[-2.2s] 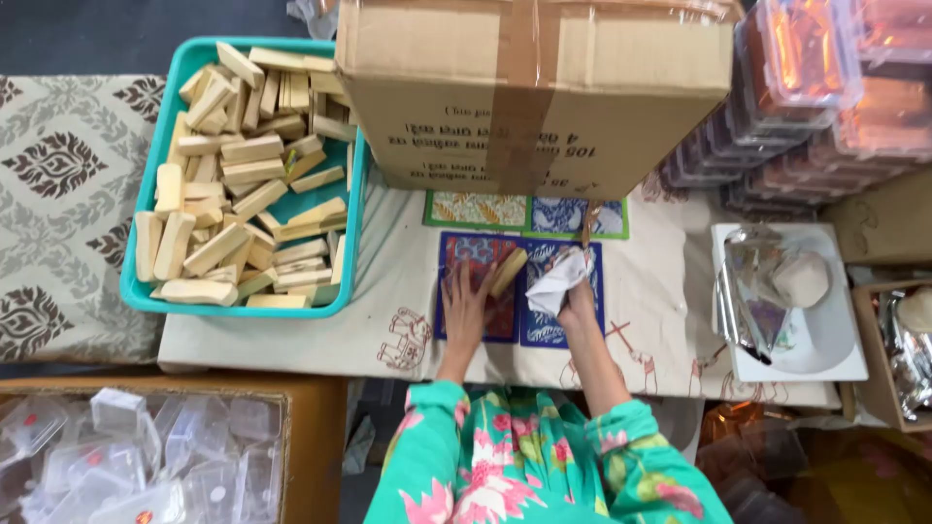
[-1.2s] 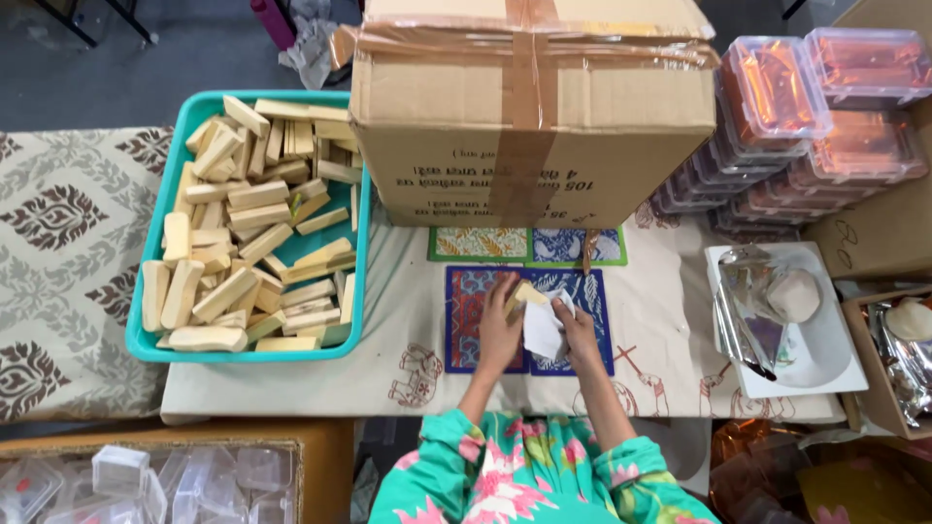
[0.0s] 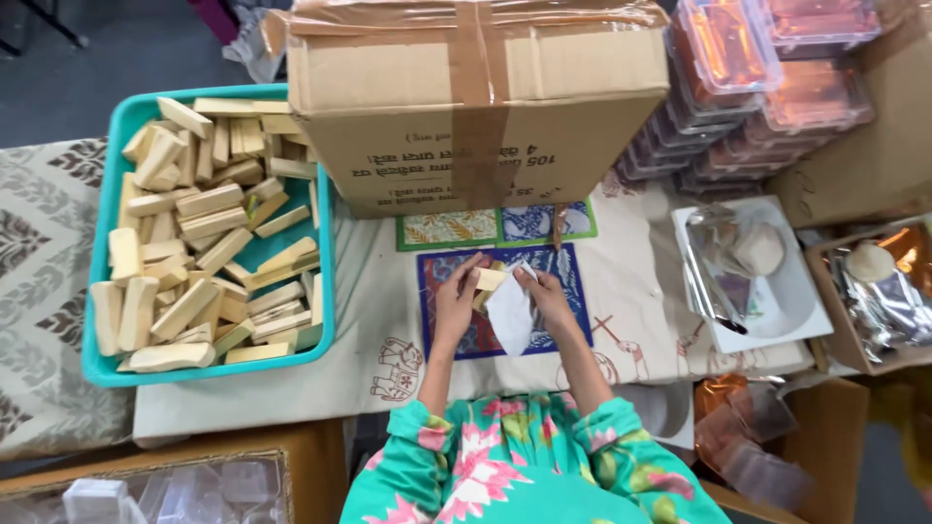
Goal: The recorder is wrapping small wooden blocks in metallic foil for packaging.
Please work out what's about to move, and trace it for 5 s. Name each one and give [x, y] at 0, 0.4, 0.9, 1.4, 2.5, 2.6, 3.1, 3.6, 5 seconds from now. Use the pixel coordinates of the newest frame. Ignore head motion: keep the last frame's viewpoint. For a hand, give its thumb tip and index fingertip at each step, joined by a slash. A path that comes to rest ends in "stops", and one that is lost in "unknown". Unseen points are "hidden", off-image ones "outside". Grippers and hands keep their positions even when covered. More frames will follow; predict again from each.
white wiping cloth: [510, 313] [533, 282] [511, 306] [530, 285] [557, 285] [550, 282] [549, 297] [539, 278] [503, 316]
small wooden block: [491, 279] [510, 288] [481, 264] hidden [541, 302] [539, 284] [541, 247] [501, 266] [501, 266]
small wooden block: [481, 298] [481, 298] [481, 298] [481, 298] [481, 298] [481, 298] [490, 278] [446, 266] [492, 293]
left hand: [477, 272]/[472, 251] [524, 301]/[492, 257] [486, 283]/[462, 249] [521, 304]/[488, 251] [547, 331]/[539, 280] [544, 319]/[527, 267] [489, 309]/[491, 293] [444, 283]/[424, 270] [477, 281]/[468, 268]
right hand: [518, 272]/[512, 281] [539, 263]/[527, 262] [512, 266]/[505, 269] [540, 257]/[522, 258] [570, 257]/[554, 269] [563, 265]/[543, 268] [568, 260]/[561, 267] [563, 260]/[552, 259] [505, 285]/[501, 281]

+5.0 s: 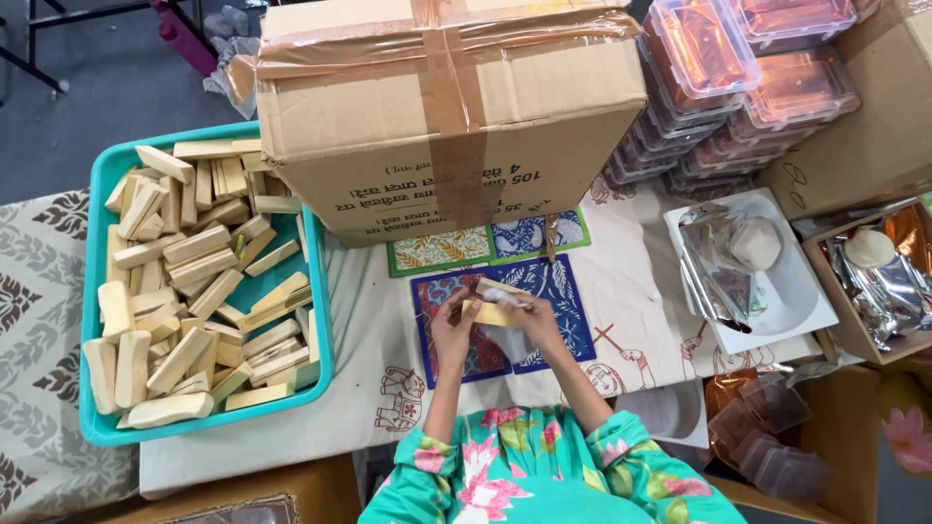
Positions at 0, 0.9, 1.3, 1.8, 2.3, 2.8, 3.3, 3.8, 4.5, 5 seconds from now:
white wiping cloth: [505, 335] [510, 307] [514, 286] [512, 294] [503, 333] [505, 290] [495, 308] [516, 332] [540, 289] [502, 305]
small wooden block: [492, 313] [494, 311] [523, 303] [533, 293] [498, 316] [522, 303] [518, 289] [494, 306] [548, 319] [512, 296]
left hand: [476, 302]/[467, 289] [478, 301]/[475, 299] [506, 310]/[501, 302] [531, 325]/[505, 299] [482, 301]/[479, 286] [505, 308]/[500, 303] [515, 322]/[497, 305] [480, 302]/[472, 290] [546, 340]/[533, 328] [527, 330]/[476, 290]
right hand: [505, 304]/[501, 299] [497, 324]/[501, 293] [556, 281]/[532, 276] [544, 285]/[532, 282] [503, 312]/[503, 307] [548, 287]/[529, 279] [530, 290]/[521, 287] [525, 292]/[518, 299] [561, 281]/[562, 269] [527, 287]/[517, 284]

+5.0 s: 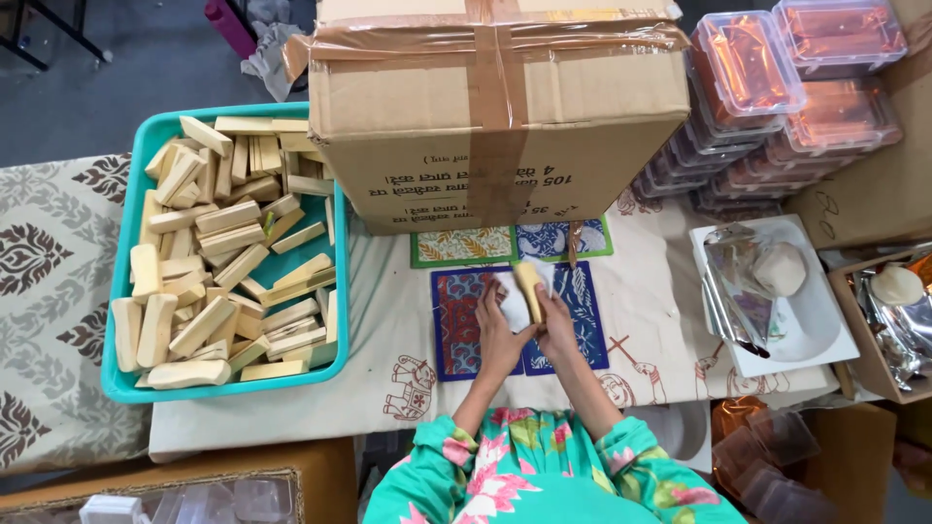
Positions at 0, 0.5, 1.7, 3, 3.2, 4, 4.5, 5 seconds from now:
white wiping cloth: [517, 301] [541, 326] [514, 298] [531, 295] [513, 325] [555, 302] [521, 296] [555, 297]
small wooden block: [529, 293] [531, 298] [533, 306] [520, 318] [523, 326] [523, 296] [539, 296] [574, 264]
left hand: [540, 328]/[493, 284] [518, 301]/[511, 283] [547, 334]/[508, 291] [533, 344]/[517, 280] [532, 351]/[519, 289] [517, 310]/[510, 308] [539, 325]/[509, 293] [457, 296]/[456, 287]
right hand: [543, 286]/[533, 282] [542, 289]/[547, 297] [543, 288]/[533, 281] [530, 296]/[516, 285] [527, 303]/[514, 302] [583, 284]/[558, 277] [553, 290]/[545, 282] [579, 281]/[583, 259]

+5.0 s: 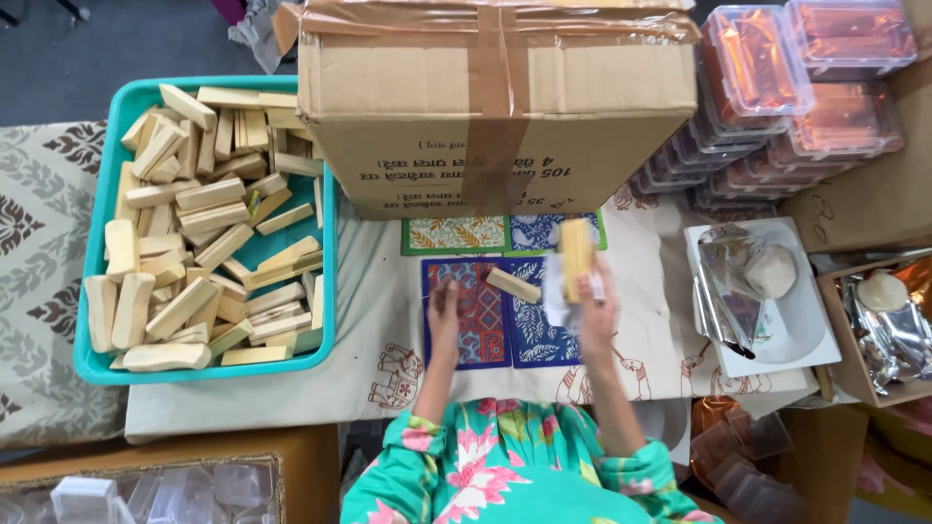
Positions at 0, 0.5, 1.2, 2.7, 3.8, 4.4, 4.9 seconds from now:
white wiping cloth: [556, 291] [565, 298] [459, 298] [275, 252] stops
small wooden block: [513, 285] [513, 285] [513, 285] [527, 285] [521, 300] [517, 308] [520, 286]
small wooden block: [577, 259] [508, 294] [492, 304] [497, 336] [509, 304] [512, 301] [517, 295]
left hand: [453, 287]/[452, 277] [425, 316]/[427, 308] [450, 305]/[451, 292] [510, 356]/[483, 321] [521, 337]/[504, 282] [494, 294]/[492, 285] [503, 303]/[499, 277]
right hand: [581, 276]/[585, 253] [554, 295]/[573, 270] [504, 344]/[497, 310] [530, 305]/[535, 280] [517, 305]/[514, 292] [526, 311]/[524, 286] [530, 304]/[524, 278]

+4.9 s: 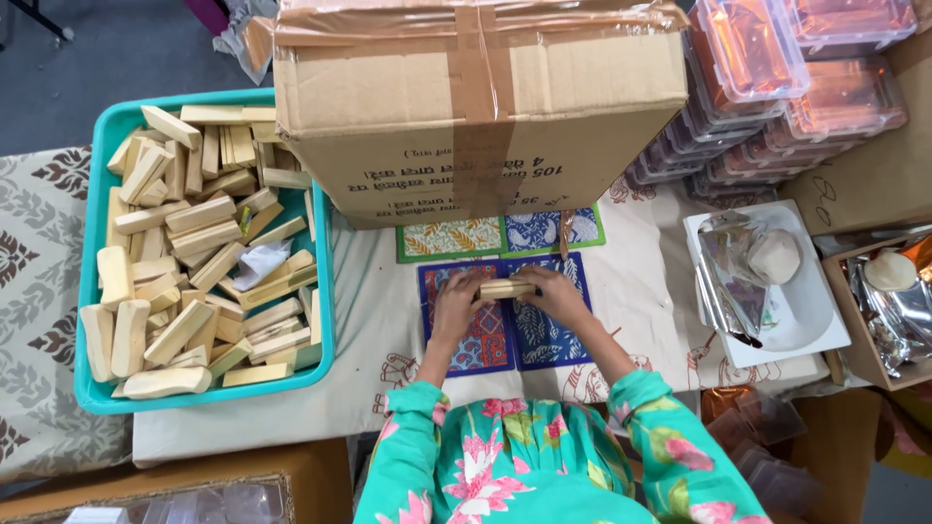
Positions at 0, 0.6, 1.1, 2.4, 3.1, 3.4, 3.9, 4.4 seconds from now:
silver and copper foil sheet: [730, 279] [730, 279] [730, 279] [730, 279] [730, 279] [730, 279] [730, 279] [726, 251]
left hand: [493, 302]/[488, 275] [489, 300]/[483, 275] [493, 301]/[485, 276] [496, 302]/[486, 279] [500, 309]/[492, 282] [500, 303]/[490, 281] [488, 314]/[470, 287] [457, 319]/[451, 304]
right hand: [521, 301]/[513, 276] [518, 299]/[513, 271] [528, 298]/[525, 273] [526, 301]/[525, 266] [529, 304]/[528, 277] [543, 291]/[556, 256] [711, 287]/[718, 280] [718, 276]/[726, 276]

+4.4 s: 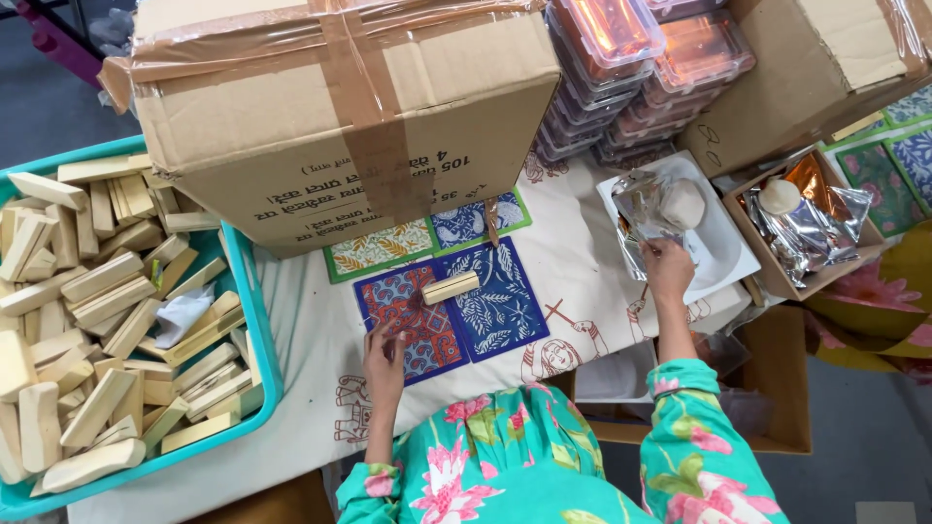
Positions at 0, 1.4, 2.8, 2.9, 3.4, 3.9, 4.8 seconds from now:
right hand: [641, 242]/[648, 240] [661, 243]/[669, 232] [638, 264]/[646, 250] [641, 265]/[646, 249] [654, 252]/[655, 244] stops

